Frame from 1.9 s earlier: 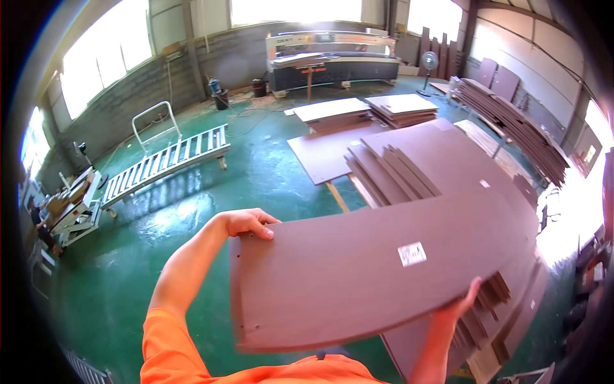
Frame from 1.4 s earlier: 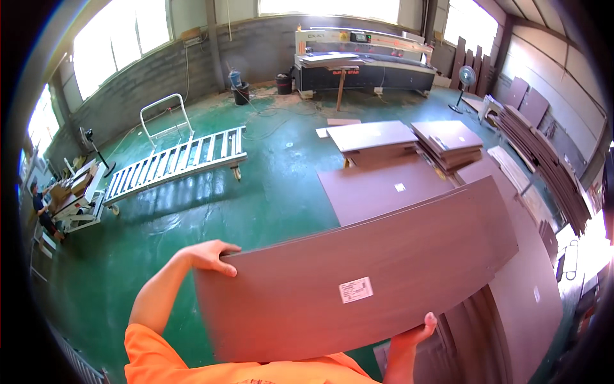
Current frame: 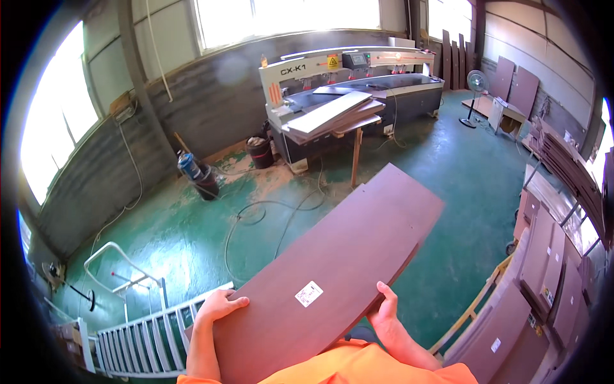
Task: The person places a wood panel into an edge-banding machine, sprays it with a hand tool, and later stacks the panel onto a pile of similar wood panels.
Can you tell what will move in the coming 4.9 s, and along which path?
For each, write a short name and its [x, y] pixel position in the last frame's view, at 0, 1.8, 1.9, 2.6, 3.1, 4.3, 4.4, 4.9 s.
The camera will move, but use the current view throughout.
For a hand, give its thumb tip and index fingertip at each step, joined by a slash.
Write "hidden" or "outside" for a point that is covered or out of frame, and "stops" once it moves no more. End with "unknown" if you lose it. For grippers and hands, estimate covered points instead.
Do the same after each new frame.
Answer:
bunch of mauve wood panels: [321, 283] [332, 103] [333, 104] [335, 99] stops
air blow gun with long nozzle: hidden [371, 86] [371, 86] [371, 86] [372, 87] [391, 80] stops
left hand: [249, 301]/[239, 299] [320, 110]/[309, 110] [320, 110]/[309, 110] [359, 93]/[352, 93] [366, 65]/[364, 64] [363, 65]/[361, 63] [363, 65]/[360, 63] [360, 81]/[357, 80]
right hand: [383, 286]/[372, 278] [411, 138]/[411, 141] [412, 135]/[412, 138] [396, 101]/[397, 102] [379, 92]/[377, 91] [394, 87]/[395, 88] stops

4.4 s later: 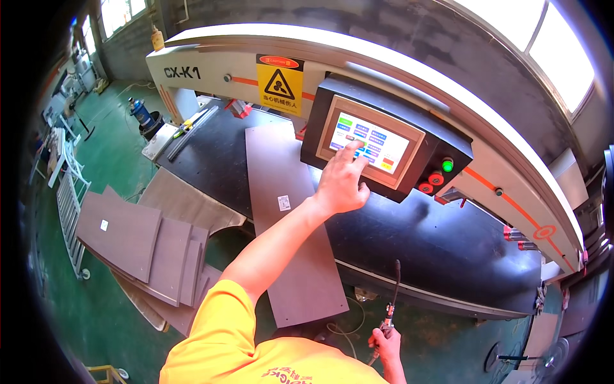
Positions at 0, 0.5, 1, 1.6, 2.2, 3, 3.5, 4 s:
long mauve wood panel with label: [289, 215] [289, 215] [294, 231] [376, 268] [388, 269] [389, 269] [395, 264] [395, 263]
air blow gun with long nozzle: [388, 323] [396, 327] [402, 331] [416, 328] [419, 324] [417, 322] [432, 316] [494, 260]
left hand: [363, 182]/[366, 164] [292, 220]/[283, 209] [279, 278]/[277, 281] [345, 310]/[337, 314] [378, 171]/[368, 157] [363, 273]/[355, 259] [356, 305]/[351, 308] [355, 305]/[349, 306]
right hand: [376, 330]/[379, 332] [384, 330]/[387, 332] [397, 338]/[395, 343] [404, 331]/[401, 334] [404, 331]/[407, 324] [404, 328]/[406, 324] [420, 319]/[418, 321] [485, 256]/[478, 266]

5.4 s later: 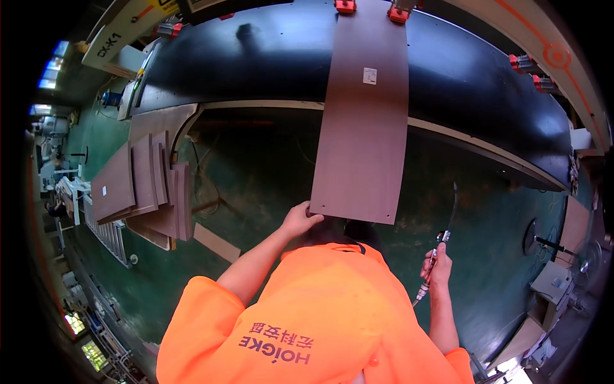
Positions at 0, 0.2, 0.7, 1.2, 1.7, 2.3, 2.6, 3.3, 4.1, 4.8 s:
air blow gun with long nozzle: [442, 241] [428, 248] [428, 260] [383, 251] [377, 249] [377, 243] [379, 235] [379, 224] [411, 248] [438, 242]
left hand: [323, 217]/[317, 211] [315, 226]/[311, 214] [312, 206]/[307, 197] [272, 221]/[270, 226] [281, 224]/[279, 228] [276, 230]/[273, 229] [274, 255]/[274, 256] [283, 271]/[285, 276] [290, 213]/[293, 217] [324, 172]/[322, 174]
right hand: [444, 244]/[429, 257] [436, 250]/[421, 263] [431, 263]/[414, 271] [385, 255]/[376, 269] [378, 253]/[371, 267] [377, 249]/[370, 261] [380, 240]/[374, 254] [380, 229]/[376, 244] [414, 251]/[405, 266] [440, 246]/[429, 259]

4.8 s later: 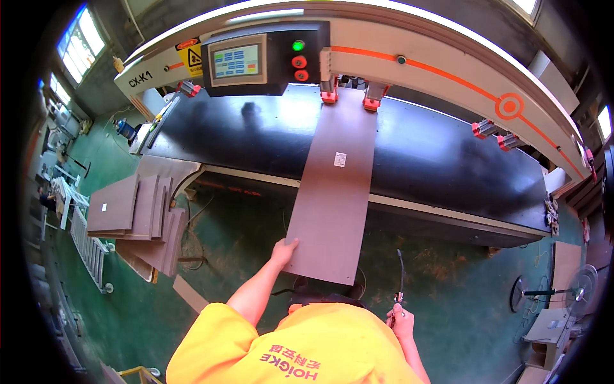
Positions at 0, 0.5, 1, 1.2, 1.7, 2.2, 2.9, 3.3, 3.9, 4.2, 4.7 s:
long mauve wood panel with label: [337, 173] [338, 175] [354, 182] [367, 176] [367, 171] [358, 174] [333, 179] [339, 168] stops
air blow gun with long nozzle: [398, 300] [415, 294] [429, 292] [431, 286] [419, 259] [400, 209] [358, 222] [368, 217] [404, 148] [410, 106] [414, 215]
left hand: [298, 239]/[296, 242] [294, 239]/[291, 242] [336, 260]/[334, 266] [396, 264]/[394, 267] [364, 148]/[356, 131] [326, 161]/[315, 148] [294, 227]/[286, 234] [310, 209]/[305, 217] [307, 205]/[300, 214] stops
right hand: [399, 304]/[390, 317] [416, 299]/[409, 312] [430, 296]/[421, 309] [434, 289]/[424, 302] [421, 260]/[411, 272] [405, 209]/[397, 217] [361, 223]/[363, 215] [369, 218]/[373, 214] [405, 151]/[398, 160] [411, 104]/[404, 119] [413, 220]/[417, 231]

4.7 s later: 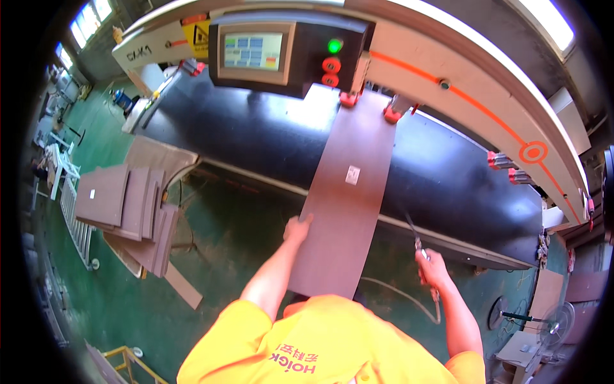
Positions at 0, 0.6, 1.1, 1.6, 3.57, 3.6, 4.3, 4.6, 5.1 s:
air blow gun with long nozzle: [420, 249] [371, 307] [398, 316] [389, 320] [424, 289] [421, 292] [390, 295] [377, 299] [407, 267]
left hand: [312, 216]/[304, 221] [290, 282]/[290, 281] [287, 277]/[285, 273] [303, 281]/[297, 283] [308, 282]/[309, 280] [302, 279]/[303, 277] [289, 276]/[287, 272] [289, 276]/[287, 280] [288, 278]/[284, 278]
right hand: [418, 255]/[420, 264] [376, 316]/[383, 321] [400, 321]/[407, 326] [389, 320]/[395, 320] [422, 290]/[416, 293] [419, 292]/[414, 296] [392, 296]/[390, 302] [380, 299]/[379, 306] [403, 267]/[400, 276]

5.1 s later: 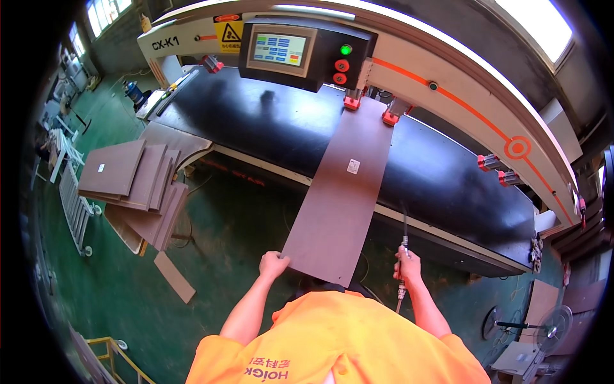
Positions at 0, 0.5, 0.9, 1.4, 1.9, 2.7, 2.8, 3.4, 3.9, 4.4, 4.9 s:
long mauve wood panel with label: [349, 175] [349, 172] [345, 176] [289, 262] [212, 331] [108, 305] [103, 302] [77, 285] [58, 299] hidden hidden
air blow gun with long nozzle: [404, 246] [405, 214] [432, 182] [428, 182] [428, 182] hidden hidden hidden hidden hidden hidden
left hand: [289, 259]/[284, 261] [282, 259]/[277, 260] [273, 272]/[276, 275] [224, 362]/[233, 359] outside [105, 366]/[104, 371] [101, 361]/[102, 364] [70, 335]/[69, 329] unknown
right hand: [400, 250]/[397, 260] [405, 218]/[407, 226] [424, 187]/[428, 190] [344, 200]/[338, 204] [207, 207]/[208, 215] [74, 219]/[72, 222] [70, 224]/[67, 228] [59, 220]/[57, 222] [38, 243]/[38, 245] unknown

